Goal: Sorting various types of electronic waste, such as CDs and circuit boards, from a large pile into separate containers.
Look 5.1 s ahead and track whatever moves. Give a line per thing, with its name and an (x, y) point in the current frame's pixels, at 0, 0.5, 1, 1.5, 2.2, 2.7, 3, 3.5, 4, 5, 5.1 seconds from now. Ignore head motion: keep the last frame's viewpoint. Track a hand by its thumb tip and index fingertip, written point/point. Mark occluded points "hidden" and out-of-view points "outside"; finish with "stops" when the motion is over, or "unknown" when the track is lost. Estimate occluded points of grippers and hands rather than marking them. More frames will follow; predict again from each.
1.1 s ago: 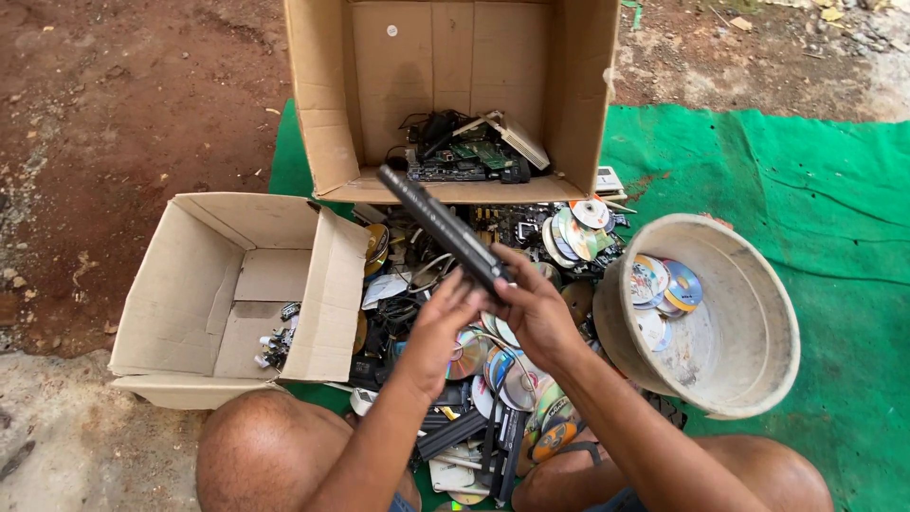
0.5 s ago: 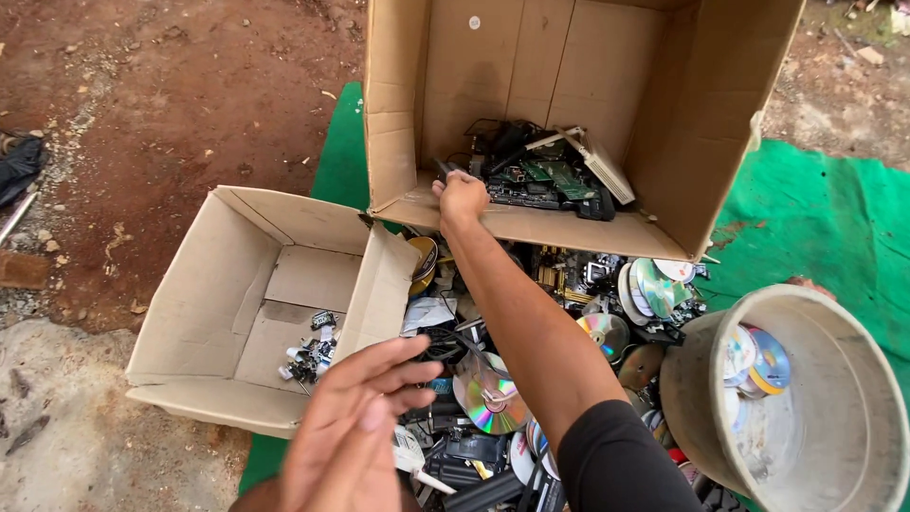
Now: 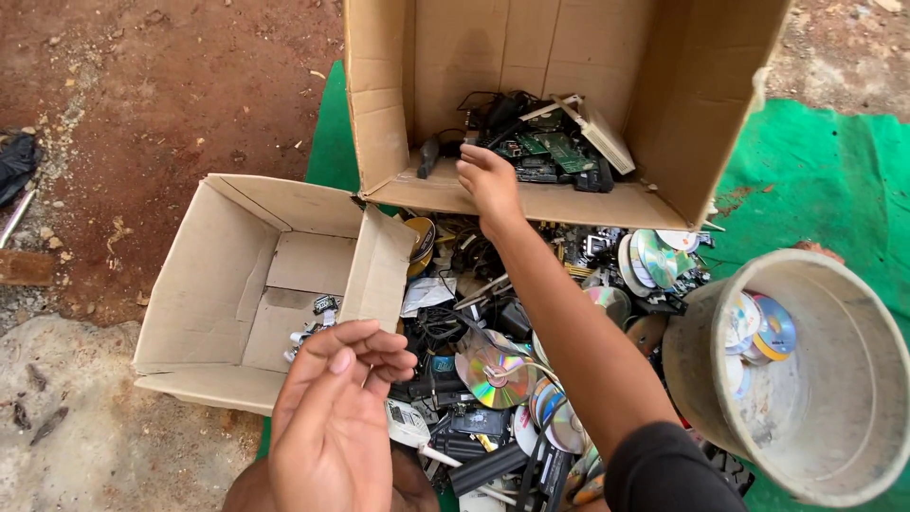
gray CD with printed portrait: hidden (579, 345) (576, 335) (581, 312) (689, 439) (688, 438) (688, 438) (682, 465) (685, 461) (775, 329) (764, 331)
left hand: (341, 365)/(371, 331) (430, 328)/(446, 321) (495, 331)/(512, 334) (514, 340)/(523, 335) (625, 448)/(636, 429) (616, 440)/(630, 417) (617, 439)/(630, 416) (602, 430)/(619, 349) (625, 473)/outside (531, 380)/(543, 364) (520, 376)/(528, 358)
right hand: (459, 163)/(462, 145) (576, 328)/(582, 316) (545, 352)/(591, 333) (614, 304)/(602, 297) (753, 451)/(719, 439) (752, 456)/(716, 438) (752, 455)/(717, 430) (722, 494)/(710, 485) (746, 489)/(766, 450) (804, 341)/(792, 337) (779, 341)/(780, 340)

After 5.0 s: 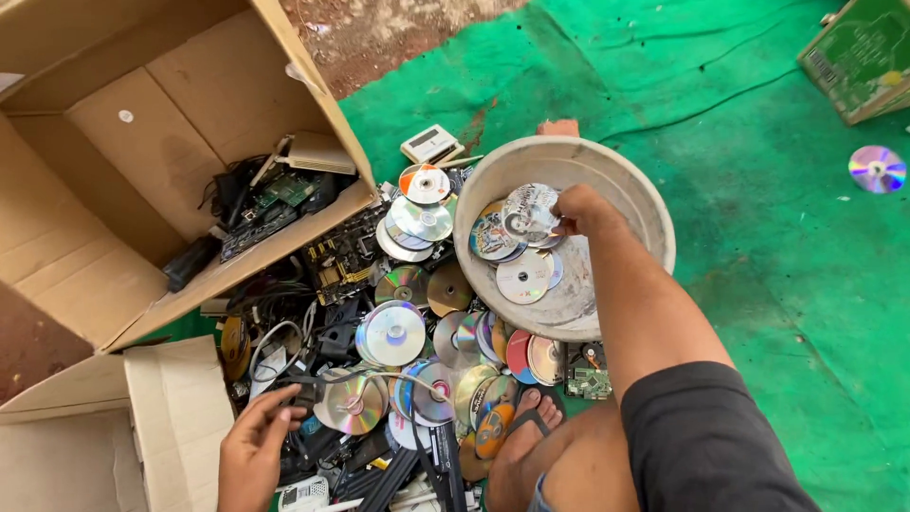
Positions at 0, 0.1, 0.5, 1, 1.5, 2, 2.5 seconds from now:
silver CD with black text: (395, 334) (395, 334) (395, 334) (395, 334) (395, 334) (378, 338) (267, 374)
left hand: (286, 410)/(298, 388) (291, 410)/(301, 388) (313, 402)/(323, 380) (264, 403)/(279, 376) (153, 424)/(159, 405) (152, 425)/(159, 404) (219, 418)/(220, 387)
right hand: (557, 208)/(550, 210) (555, 217)/(557, 215) (559, 220)/(565, 216) (529, 170)/(524, 171) (375, 352)/(383, 317) (382, 347)/(385, 334) (310, 353)/(300, 342)

